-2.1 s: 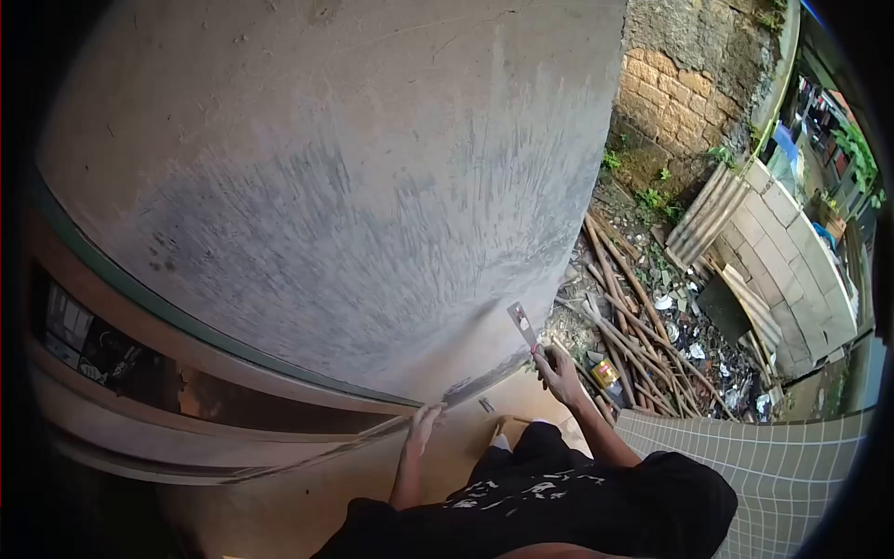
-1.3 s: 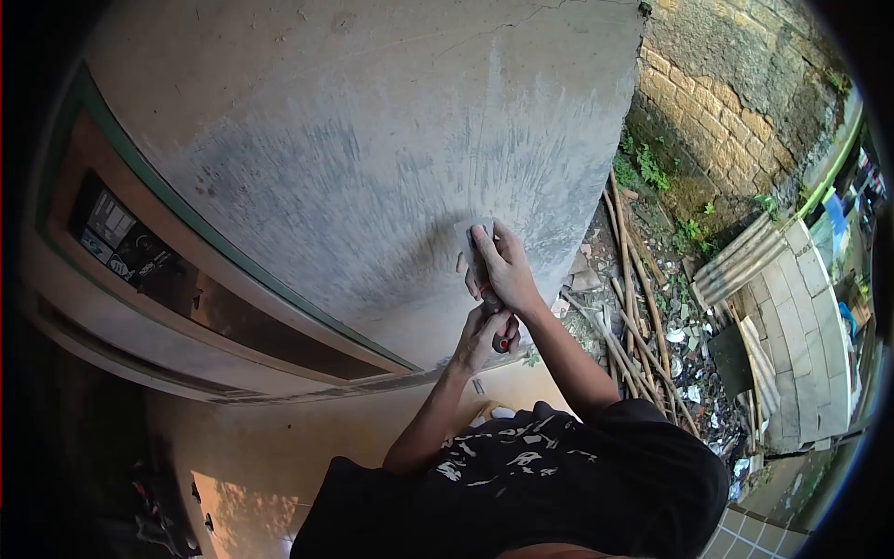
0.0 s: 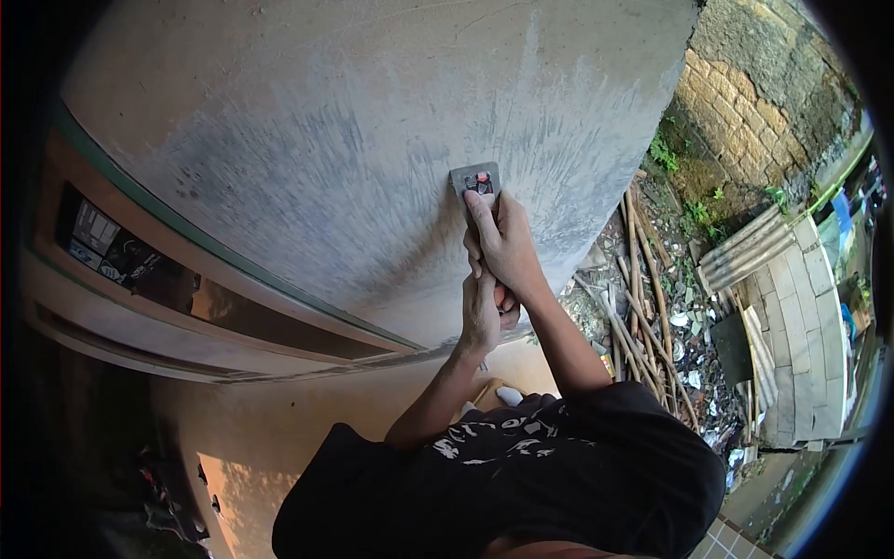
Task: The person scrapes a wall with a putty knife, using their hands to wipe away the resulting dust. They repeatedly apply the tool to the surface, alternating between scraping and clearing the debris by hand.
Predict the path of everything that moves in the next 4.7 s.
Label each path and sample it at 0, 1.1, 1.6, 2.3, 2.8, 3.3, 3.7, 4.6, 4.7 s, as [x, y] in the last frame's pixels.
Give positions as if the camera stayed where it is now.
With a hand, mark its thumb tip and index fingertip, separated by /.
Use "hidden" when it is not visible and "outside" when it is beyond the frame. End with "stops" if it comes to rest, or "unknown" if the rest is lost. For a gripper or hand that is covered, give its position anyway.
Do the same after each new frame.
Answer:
putty knife with black and orange handle: [489, 243] [507, 275] [512, 269] [513, 307] [549, 295] [527, 295] [519, 293] stops
left hand: [482, 258]/[497, 295] [497, 288]/[514, 325] [506, 281]/[521, 316] [494, 312]/[527, 342] [514, 322]/[522, 332] [515, 278]/[540, 292] [511, 272]/[530, 294] [512, 279]/[531, 290] [509, 280]/[529, 291]
right hand: [469, 200]/[473, 216] [493, 233]/[499, 256] [496, 221]/[502, 244] [517, 317]/[507, 322] [542, 302]/[543, 306] [531, 294]/[525, 312] [518, 293]/[513, 294] [522, 293]/[514, 309] [523, 291]/[514, 306]

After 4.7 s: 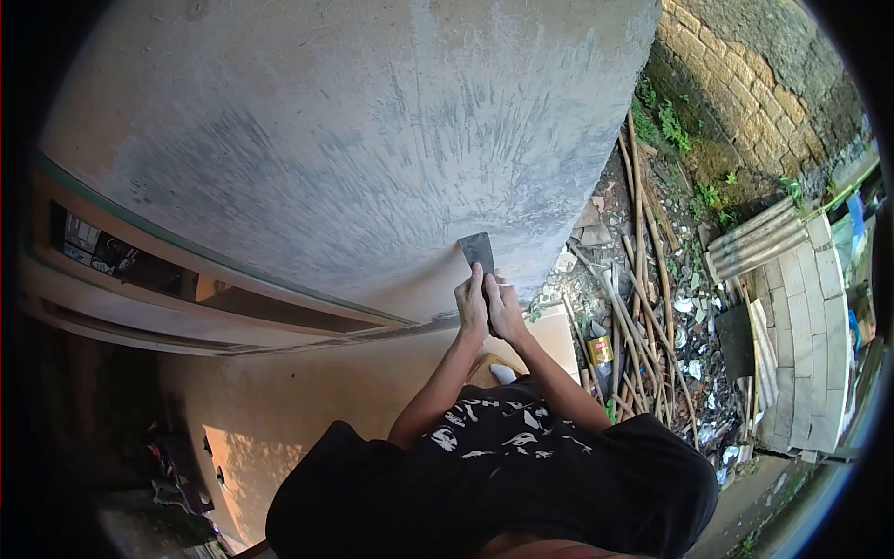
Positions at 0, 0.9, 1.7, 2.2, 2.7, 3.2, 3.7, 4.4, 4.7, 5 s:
putty knife with black and orange handle: [483, 281] [477, 286] [471, 276] [466, 258] [491, 294] [512, 289] [493, 260] stops
left hand: [473, 265]/[497, 276] [468, 272]/[489, 285] [462, 259]/[481, 279] [461, 241]/[478, 265] [487, 289]/[498, 297] [526, 323]/[533, 328] [486, 277]/[500, 304] stops
right hand: [488, 277]/[481, 292] [480, 284]/[475, 302] [473, 271]/[469, 286] [471, 255]/[463, 269] [500, 290]/[495, 314] [507, 252]/[502, 256] [472, 212]/[479, 226] [480, 214]/[485, 235] stops

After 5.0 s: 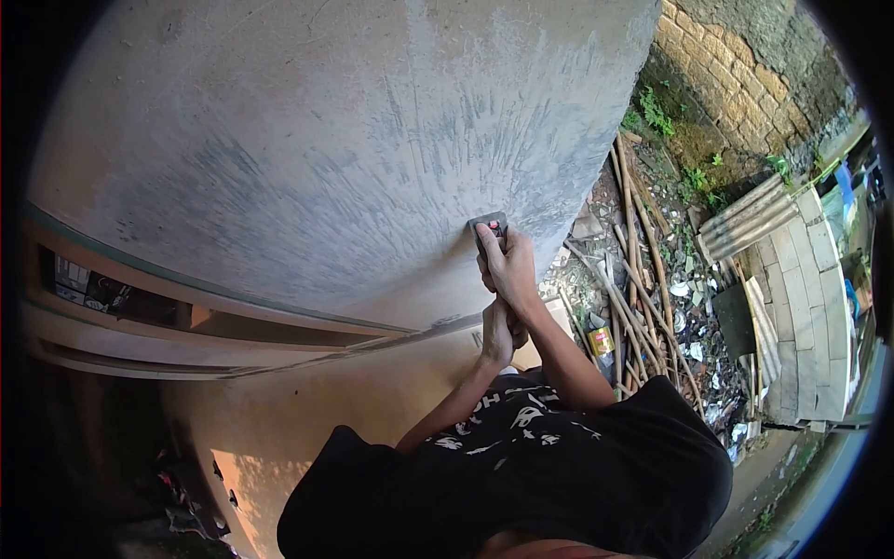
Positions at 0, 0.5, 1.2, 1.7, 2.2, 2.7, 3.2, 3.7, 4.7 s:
putty knife with black and orange handle: [500, 274] [501, 254] [493, 248] [498, 265] [492, 280] [492, 282] [486, 287] [487, 294] [482, 297]
left hand: [496, 286]/[506, 316] [497, 275]/[514, 303] [492, 271]/[504, 301] [492, 277]/[508, 303] [488, 294]/[500, 321] [493, 295]/[507, 322] [482, 298]/[492, 328] stops
right hand: [477, 222]/[484, 242] [482, 201]/[486, 229] [467, 199]/[478, 225] [475, 217]/[484, 241] [474, 242]/[481, 260] [472, 238]/[484, 259] [469, 243]/[476, 267] [473, 252]/[478, 272] [471, 263]/[477, 280]

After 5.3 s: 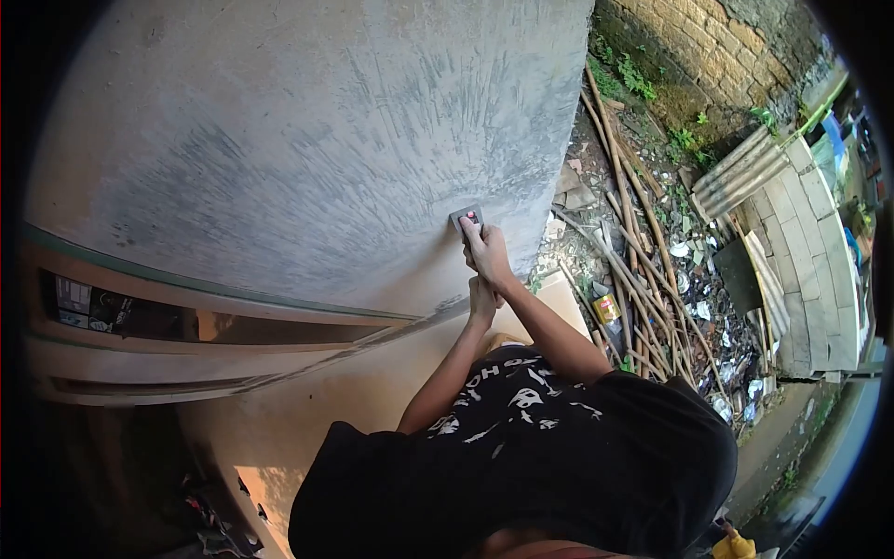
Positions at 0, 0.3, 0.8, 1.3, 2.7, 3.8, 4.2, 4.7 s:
putty knife with black and orange handle: [481, 257] [520, 254] [509, 235] [469, 256] [444, 138] [399, 187] [380, 186] [346, 184]
left hand: [480, 263]/[496, 289] [517, 265]/[515, 290] [511, 256]/[499, 278] [464, 279]/[486, 294] [502, 114]/[448, 109] [458, 157]/[407, 158] [437, 154]/[389, 152] [399, 153]/[346, 160]
right hand: [464, 220]/[471, 248] [536, 216]/[523, 234] [533, 206]/[516, 219] [457, 265]/[456, 268] [459, 150]/[445, 184] [411, 204]/[396, 222] [388, 208]/[376, 228] [354, 215]/[351, 231]

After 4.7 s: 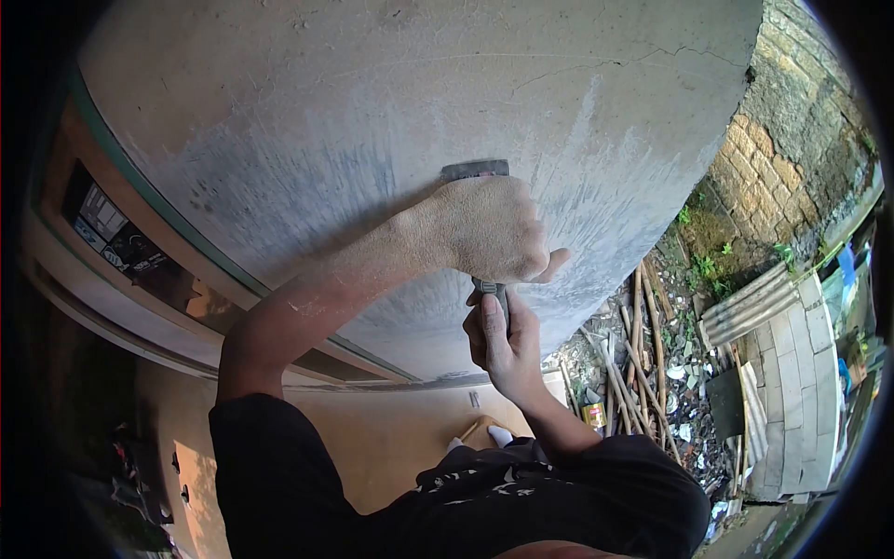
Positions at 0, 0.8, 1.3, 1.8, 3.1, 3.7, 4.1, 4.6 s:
putty knife with black and orange handle: [486, 268] [451, 308] [452, 290] [459, 288] [432, 312] [439, 305] [449, 330] [472, 336]
left hand: [544, 261]/[494, 247] [504, 298]/[457, 289] [500, 283]/[475, 268] [521, 281]/[469, 265] [423, 324]/[450, 351] [433, 317]/[462, 350] [448, 338]/[463, 365] [469, 348]/[468, 383]
right hand: [487, 299]/[470, 308] [452, 326]/[435, 337] [461, 300]/[440, 331] [465, 302]/[446, 315] [418, 234]/[419, 263] [421, 220]/[425, 267] [437, 273]/[442, 302] [465, 283]/[468, 313]

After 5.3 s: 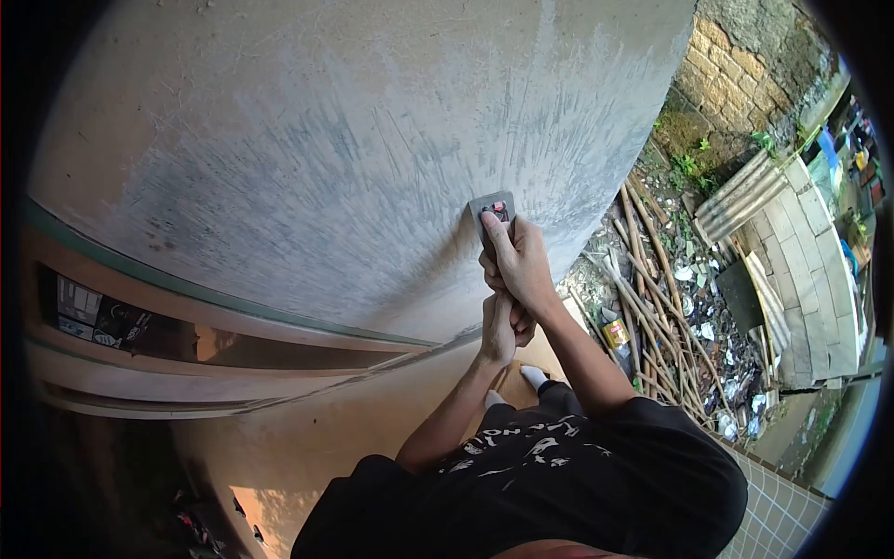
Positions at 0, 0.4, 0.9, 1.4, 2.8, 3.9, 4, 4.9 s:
putty knife with black and orange handle: [507, 267] [516, 256] [516, 262] [511, 235] [519, 294] [636, 203] [626, 199] [528, 219]
left hand: [502, 287]/[510, 320] [506, 273]/[522, 309] [511, 281]/[529, 315] [506, 261]/[528, 289] [508, 303]/[533, 322] [590, 305]/[583, 304] [599, 292]/[591, 285] [589, 198]/[538, 181]
right hand: [489, 220]/[499, 251] [493, 206]/[504, 236] [495, 213]/[504, 243] [489, 193]/[500, 229] [530, 298]/[536, 266] [636, 227]/[614, 231] [637, 216]/[616, 226] [553, 237]/[528, 242]

